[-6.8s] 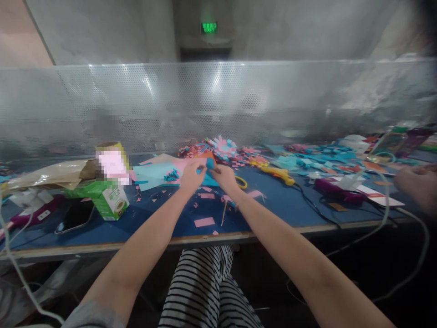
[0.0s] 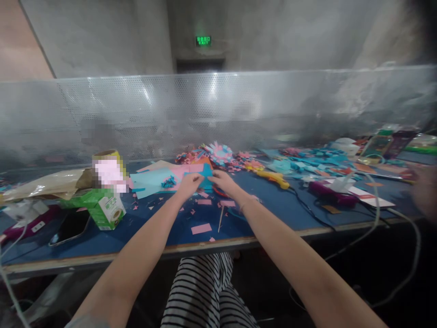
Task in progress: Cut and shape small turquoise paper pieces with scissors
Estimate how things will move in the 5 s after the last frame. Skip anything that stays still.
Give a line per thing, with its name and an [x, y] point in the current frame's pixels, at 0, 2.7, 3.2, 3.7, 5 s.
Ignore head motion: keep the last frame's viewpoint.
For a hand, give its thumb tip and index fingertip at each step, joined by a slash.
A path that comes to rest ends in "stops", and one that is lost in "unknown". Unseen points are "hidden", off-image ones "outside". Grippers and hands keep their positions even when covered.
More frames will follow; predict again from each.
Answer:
scissors with red and yellow handles: [221, 191] [221, 191] [220, 187] [219, 182] [215, 182]
left hand: [205, 178]/[204, 184] [201, 176]/[198, 183] [192, 175]/[191, 174] [192, 169]/[187, 171] [196, 168]/[192, 168]

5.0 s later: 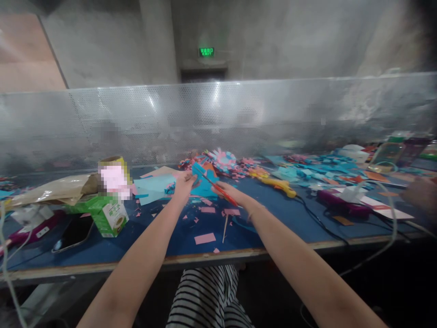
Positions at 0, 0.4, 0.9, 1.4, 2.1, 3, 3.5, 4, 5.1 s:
right hand: [210, 189]/[216, 192] [209, 190]/[216, 193] [209, 192]/[219, 194] [211, 189]/[216, 193] [209, 191]/[218, 194] [209, 190]/[218, 194] [212, 185]/[218, 189] [220, 193]/[223, 187] [210, 186]/[215, 190]

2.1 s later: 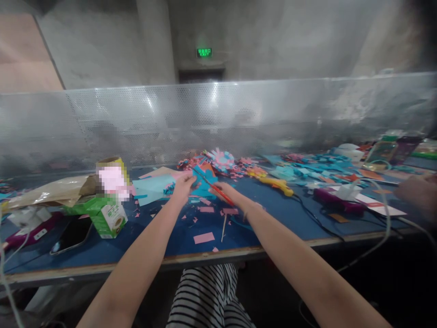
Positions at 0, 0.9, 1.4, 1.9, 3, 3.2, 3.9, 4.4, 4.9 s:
right hand: [207, 191]/[216, 194] [207, 190]/[217, 193] [211, 185]/[217, 189] [219, 192]/[221, 187] [209, 186]/[213, 190] [208, 185]/[214, 188] [210, 185]/[212, 183] [210, 186]/[210, 182] [212, 182]/[212, 179]

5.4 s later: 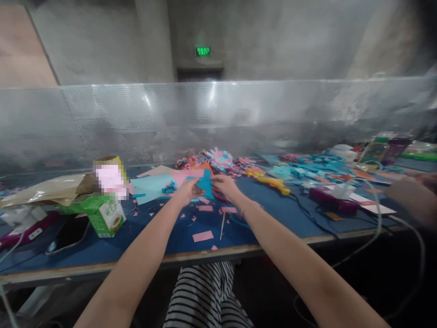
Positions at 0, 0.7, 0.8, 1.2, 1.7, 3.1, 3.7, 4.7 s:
left hand: [199, 177]/[201, 181] [209, 188]/[205, 187] [209, 188]/[205, 186] [210, 187]/[204, 186] [210, 190]/[204, 186] [210, 188]/[205, 187] stops

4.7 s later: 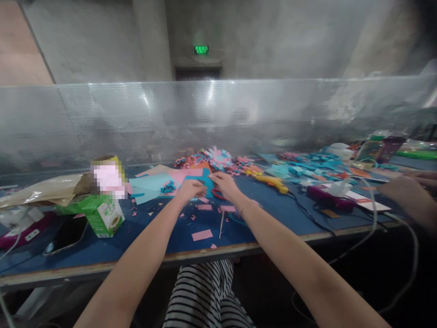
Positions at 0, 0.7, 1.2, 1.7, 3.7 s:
scissors with red and yellow handles: [218, 194] [218, 194] [218, 194] [218, 194] [212, 186]
left hand: [209, 187]/[205, 189] [206, 184]/[203, 187] [207, 185]/[205, 189] [208, 184]/[206, 188] [194, 171]/[186, 172]

